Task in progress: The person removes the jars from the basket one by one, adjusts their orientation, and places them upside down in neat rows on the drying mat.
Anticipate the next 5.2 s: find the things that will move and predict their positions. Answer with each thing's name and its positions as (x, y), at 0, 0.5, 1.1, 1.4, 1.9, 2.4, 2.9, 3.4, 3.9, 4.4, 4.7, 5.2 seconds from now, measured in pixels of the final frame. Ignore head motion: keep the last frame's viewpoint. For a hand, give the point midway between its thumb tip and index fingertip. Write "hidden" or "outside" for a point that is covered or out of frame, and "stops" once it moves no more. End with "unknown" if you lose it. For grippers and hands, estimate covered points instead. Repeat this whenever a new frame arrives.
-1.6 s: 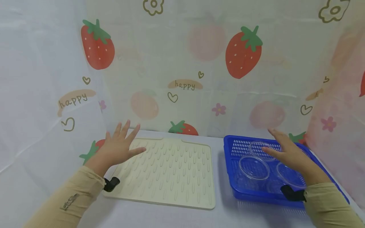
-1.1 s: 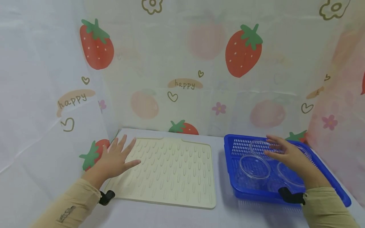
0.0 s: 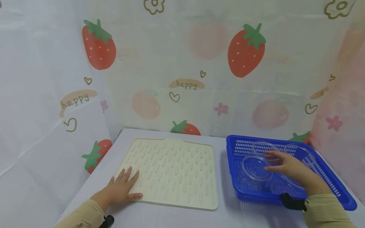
clear plastic jar: (255, 177) (255, 177) (254, 178) (252, 176) (250, 173) (250, 173) (251, 169) (251, 169) (251, 169) (252, 163) (252, 160) (249, 153)
right hand: (255, 156) (254, 163) (253, 163) (252, 160) (248, 160) (247, 161) (246, 155) (244, 155) (242, 156) (244, 151) (244, 147) (239, 139)

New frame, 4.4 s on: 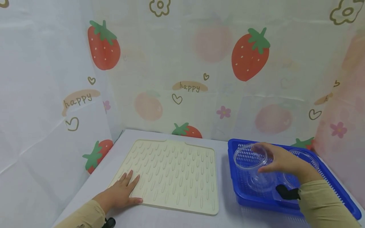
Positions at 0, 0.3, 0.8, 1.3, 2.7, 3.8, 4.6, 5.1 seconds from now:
clear plastic jar: (255, 168) (255, 165) (252, 157) (234, 144) (195, 154) (194, 143) (196, 137) (197, 137)
right hand: (247, 155) (247, 151) (242, 143) (227, 136) (193, 152) (214, 130) (209, 135) (210, 134)

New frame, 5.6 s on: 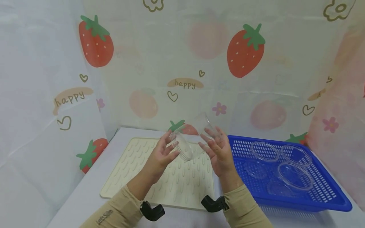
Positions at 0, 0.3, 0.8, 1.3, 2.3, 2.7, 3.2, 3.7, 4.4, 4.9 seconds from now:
clear plastic jar: (193, 136) (193, 135) (192, 135) (189, 136) (172, 128) (157, 129) (147, 136) (146, 142) stops
left hand: (174, 139) (168, 145) (150, 159) (142, 173) (138, 182) stops
right hand: (208, 130) (209, 129) (205, 129) (203, 128) (178, 120) (162, 122) (152, 128) (150, 132) (149, 133) (155, 126)

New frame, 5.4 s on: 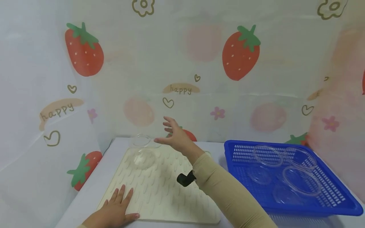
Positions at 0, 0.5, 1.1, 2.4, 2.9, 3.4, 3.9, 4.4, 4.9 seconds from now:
clear plastic jar: (263, 165) (263, 165) (263, 165) (263, 165) (264, 164) (256, 164) (249, 163) stops
right hand: (159, 127) (191, 124) (233, 127) (261, 140) (264, 142) (259, 143) (250, 146) (247, 147) (246, 148)

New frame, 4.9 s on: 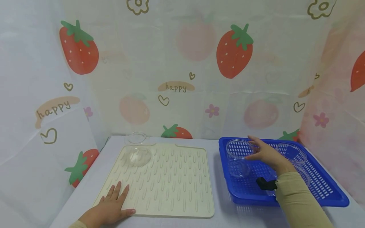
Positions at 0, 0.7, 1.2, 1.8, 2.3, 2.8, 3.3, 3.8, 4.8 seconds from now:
clear plastic jar: (240, 158) (238, 158) (238, 157) (238, 151) (238, 149) (239, 151) (239, 150) (243, 142) (223, 138)
right hand: (240, 144) (238, 149) (236, 151) (237, 143) (235, 144) (235, 143) (235, 142) (238, 137) (217, 133)

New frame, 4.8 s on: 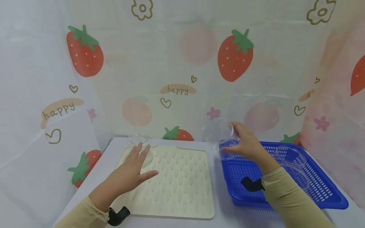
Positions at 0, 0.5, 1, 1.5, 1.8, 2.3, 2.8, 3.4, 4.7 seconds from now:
clear plastic jar: (224, 139) (197, 140) (190, 150) (187, 155) (187, 153) (185, 144) (183, 138) (184, 140) (192, 140)
left hand: (154, 155) (179, 145) (187, 147) (185, 153) (184, 152) (171, 142) (166, 137) (168, 142) (168, 148)
right hand: (218, 135) (201, 140) (190, 151) (188, 156) (189, 154) (200, 138) (199, 138) (193, 138) (197, 134)

